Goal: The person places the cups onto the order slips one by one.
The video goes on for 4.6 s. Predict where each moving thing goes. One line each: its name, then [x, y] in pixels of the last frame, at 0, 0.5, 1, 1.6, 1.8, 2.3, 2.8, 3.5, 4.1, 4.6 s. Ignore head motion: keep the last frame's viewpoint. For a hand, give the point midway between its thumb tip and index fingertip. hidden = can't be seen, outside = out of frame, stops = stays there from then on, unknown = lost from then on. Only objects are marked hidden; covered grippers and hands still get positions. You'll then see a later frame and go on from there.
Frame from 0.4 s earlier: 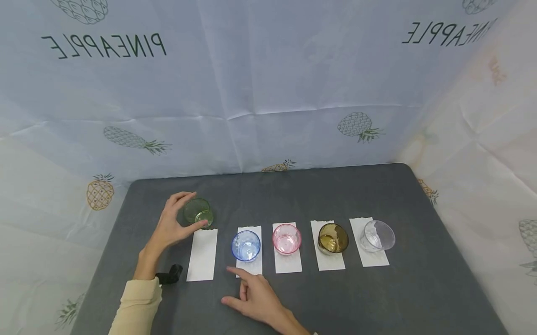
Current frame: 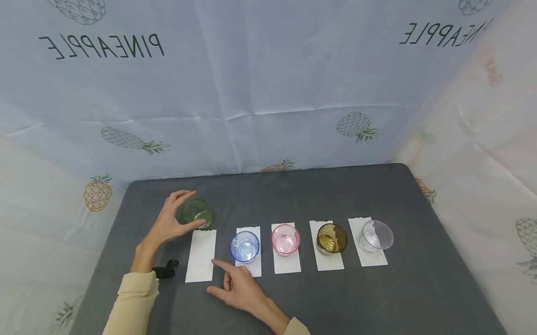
green translucent cup: [196, 214] [196, 214] [196, 214] [197, 213] [196, 213] [195, 216] [192, 230] [192, 244] [195, 247] [195, 248]
left hand: [195, 209] [196, 213] [197, 213] [197, 212] [196, 211] [195, 216] [192, 230] [194, 245] [198, 248] [197, 249]
right hand: [207, 280] [203, 273] [206, 270] stops

